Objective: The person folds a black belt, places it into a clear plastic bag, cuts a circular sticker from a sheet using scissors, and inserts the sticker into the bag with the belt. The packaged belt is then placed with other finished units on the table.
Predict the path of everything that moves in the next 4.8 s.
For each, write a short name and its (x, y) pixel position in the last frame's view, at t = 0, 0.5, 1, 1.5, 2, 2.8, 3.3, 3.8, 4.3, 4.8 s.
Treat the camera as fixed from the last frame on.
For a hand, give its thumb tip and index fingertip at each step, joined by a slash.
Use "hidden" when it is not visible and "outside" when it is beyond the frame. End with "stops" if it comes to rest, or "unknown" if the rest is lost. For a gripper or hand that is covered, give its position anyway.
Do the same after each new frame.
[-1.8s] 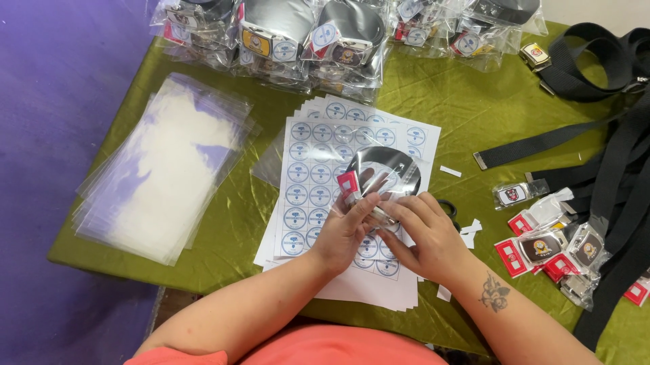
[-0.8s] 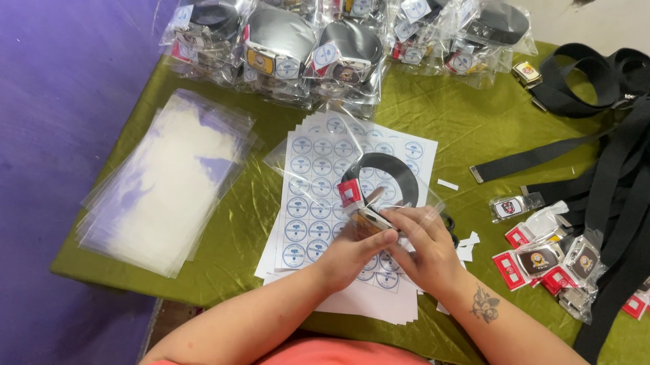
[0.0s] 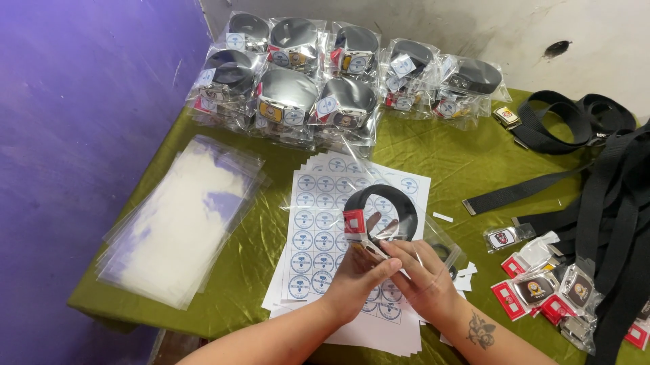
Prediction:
coiled black belt with red tag: (379, 219) (388, 218) (394, 210) (394, 207) (389, 205) (369, 191) (354, 189) (403, 218) (406, 236) (364, 193)
clear plastic bag: (371, 213) (375, 213) (402, 215) (408, 227) (402, 225) (400, 224) (388, 216) (428, 179) (437, 197) (407, 186)
left hand: (398, 259)/(396, 233) (387, 239)/(376, 207) (396, 240)/(380, 199) (392, 236)/(391, 208) (381, 230)/(372, 201) (355, 209)/(350, 186) (333, 194)/(346, 191) (395, 255)/(415, 254) (384, 211)/(388, 195) (351, 218)/(353, 177)
right hand: (387, 268)/(386, 244) (389, 265)/(391, 247) (395, 248)/(395, 234) (395, 256)/(396, 237) (392, 253)/(396, 233) (402, 241)/(411, 218) (423, 277)/(400, 227) (435, 185)/(439, 184) (441, 189)/(438, 187) (446, 210)/(441, 197)

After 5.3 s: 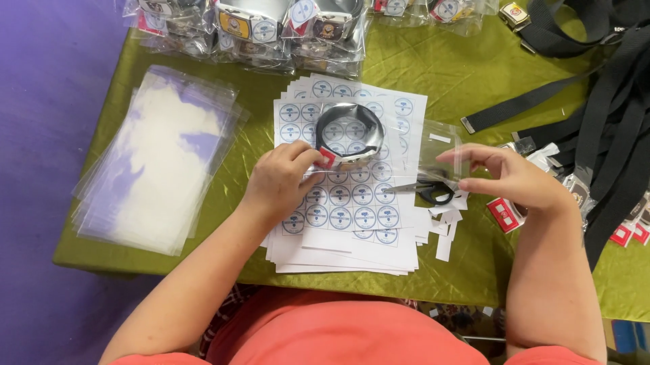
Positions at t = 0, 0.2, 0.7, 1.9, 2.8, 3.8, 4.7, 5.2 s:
coiled black belt with red tag: (348, 136) (348, 137) (356, 131) (346, 107) stops
clear plastic bag: (386, 145) (386, 145) (395, 136) (390, 102) stops
black-handled scissors: (426, 189) (426, 189) (426, 189) (393, 163) (411, 170) (435, 156) (375, 175) (375, 176)
round blue logo sticker: (316, 216) (316, 216) (316, 216) (316, 216) (360, 179) (367, 72) (348, 103) (350, 104)
round blue logo sticker: (340, 218) (340, 218) (340, 218) (340, 218) (382, 178) (399, 71) (379, 103) (379, 104)
blank white paper scrap: (315, 239) (315, 239) (315, 239) hidden (355, 207) (376, 128) (366, 160) (368, 161)
left hand: (320, 175)/(321, 165) (317, 179)/(320, 165) (346, 172)/(352, 136) (327, 241)/(321, 194) (368, 179)/(365, 173) (376, 117)/(371, 116) (368, 152)/(367, 151) (369, 153)/(366, 154)
right hand: (458, 183)/(436, 161) (457, 182)/(447, 185) (458, 116)/(443, 117) (412, 182)/(404, 166) (389, 190)/(398, 176) (408, 184)/(418, 174) (380, 218)/(366, 203) (380, 216)/(366, 204)

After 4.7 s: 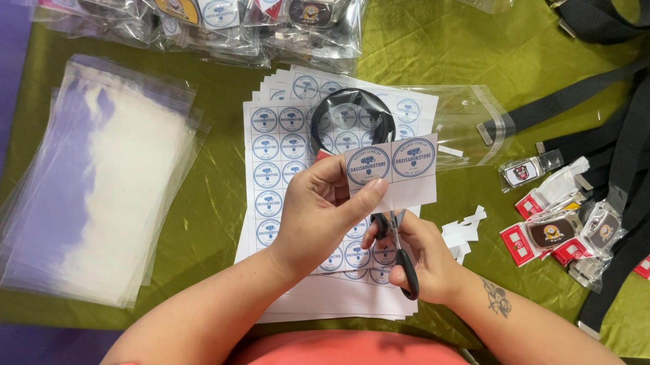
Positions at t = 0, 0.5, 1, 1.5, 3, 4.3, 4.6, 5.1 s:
round blue logo sticker: (368, 166) (370, 169) (368, 169) (364, 169) (375, 179) (367, 189) stops
round blue logo sticker: (413, 158) (415, 160) (413, 159) (411, 158) (420, 169) (413, 179) (406, 180) (408, 184)
blank white paper scrap: (380, 201) (382, 203) (380, 204) (377, 204) (387, 211) (380, 219) (375, 220) (377, 224)
left hand: (382, 188)/(380, 184) (383, 189)/(379, 189) (382, 190)/(376, 191) (379, 190)/(367, 195) (388, 200)/(377, 201) (380, 192)/(366, 187) (371, 185)/(362, 185) (374, 188)/(362, 193)
right hand: (396, 274)/(373, 232) (395, 271)/(373, 233) (390, 269)/(380, 242) (380, 259)/(385, 246) (381, 255)/(390, 248) (379, 259)/(386, 250) (375, 260)/(383, 252) (378, 260)/(390, 253)

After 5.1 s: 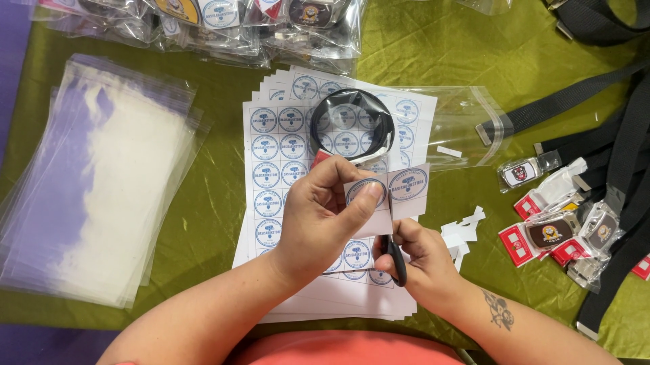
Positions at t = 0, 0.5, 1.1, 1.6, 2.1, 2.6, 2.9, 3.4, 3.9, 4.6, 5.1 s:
black-handled scissors: (392, 241) (394, 244) (396, 245) (397, 245) (398, 240) (398, 238) (396, 228) (453, 195) (411, 234) (403, 239) (404, 237)
round blue logo sticker: (366, 194) (371, 198) (373, 201) (373, 203) (374, 203) (376, 202) (345, 161) (389, 202) (363, 166) (379, 188) (380, 188)
round blue logo sticker: (408, 185) (414, 189) (415, 194) (415, 197) (418, 199) (417, 198) (378, 152) (381, 192) (383, 222) hidden hidden
blank white paper scrap: (378, 224) (380, 228) (381, 233) (380, 235) (380, 235) (380, 234) (393, 226) (411, 215) (404, 151) (417, 179) (417, 178)
left hand: (375, 189)/(362, 194) (380, 192)/(364, 201) (384, 195)/(366, 205) (382, 197)/(368, 204) (385, 198)/(368, 207) (386, 197)/(367, 206) (358, 163)/(339, 134) (408, 220)/(400, 198) (375, 172)/(358, 174) (391, 190)/(369, 201) (391, 191)/(370, 200)
right hand: (378, 260)/(390, 254) (382, 261)/(400, 259) (380, 259)/(387, 265) (385, 261)/(388, 267) (386, 258)/(391, 267) (383, 250)/(382, 259) (377, 249)/(386, 244) (412, 201)/(431, 193) (398, 261)/(394, 236) (404, 262)/(376, 213) (405, 261)/(378, 213)

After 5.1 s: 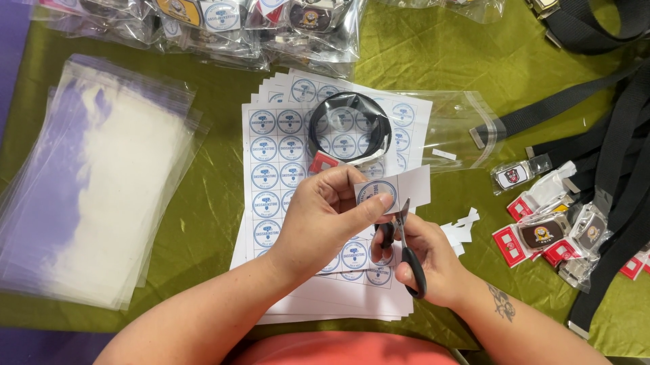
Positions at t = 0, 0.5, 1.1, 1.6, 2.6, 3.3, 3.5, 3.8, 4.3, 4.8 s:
black-handled scissors: (400, 243) (398, 240) (397, 238) (397, 236) (401, 236) (379, 216) (380, 227) stops
round blue logo sticker: (377, 196) (375, 195) (374, 195) (376, 197) (383, 203) (339, 158) (363, 180) (396, 225) (432, 224) (466, 148)
blank white paper scrap: (413, 187) (412, 185) (413, 184) (415, 184) (423, 194) (376, 149) (396, 180) (446, 224) (456, 250) hidden
left hand: (387, 199)/(367, 207) (386, 198)/(365, 206) (385, 199)/(365, 206) (386, 201)/(368, 205) (394, 207)/(377, 210) (349, 163)/(333, 170) (373, 185)/(360, 191) (404, 229)/(377, 236) (401, 243)/(394, 235) (318, 129)/(314, 107)
right hand: (401, 268)/(375, 220) (398, 270)/(373, 220) (391, 264)/(385, 250) (387, 260)/(385, 250) (394, 258)/(389, 248) (387, 235)/(409, 223) (398, 223)/(403, 210) (456, 229)/(454, 225) (448, 223)/(443, 218) (481, 153)/(483, 153)

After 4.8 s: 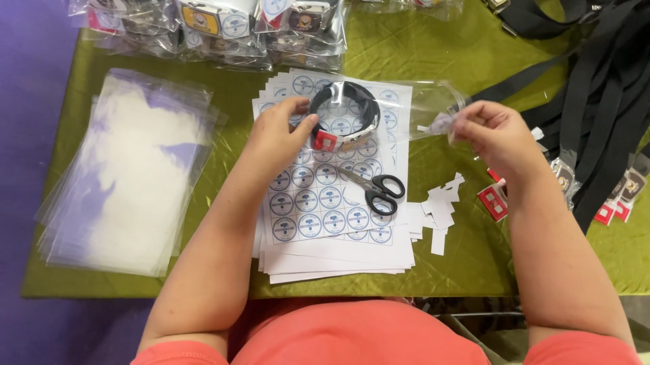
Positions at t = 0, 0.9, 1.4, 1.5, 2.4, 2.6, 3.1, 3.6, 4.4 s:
coiled black belt with red tag: (344, 116) (344, 117) (343, 124) (341, 122) (333, 124) (333, 124) (332, 129) (333, 135) (334, 136)
clear plastic bag: (388, 114) (387, 128) (388, 140) (389, 137) (397, 138) (384, 142) (382, 148) (383, 155) (384, 162)
round blue logo sticker: (442, 124) (399, 138) (381, 159) (381, 155) (366, 151) (355, 150) (343, 157) (336, 152) (330, 151)
left hand: (314, 116)/(309, 101) (338, 161)/(337, 93) (340, 163)/(339, 101) (340, 164)/(340, 102) (345, 177)/(347, 105) (363, 192)/(315, 123) (331, 169)/(307, 124) (340, 172)/(315, 125) (334, 170)/(312, 124)
right hand: (455, 126)/(456, 126) (416, 138)/(411, 132) (395, 165)/(388, 158) (399, 156)/(391, 147) (381, 150)/(376, 137) (376, 151)/(369, 141) (373, 149)/(352, 140) (375, 160)/(349, 138) (372, 164)/(356, 133)

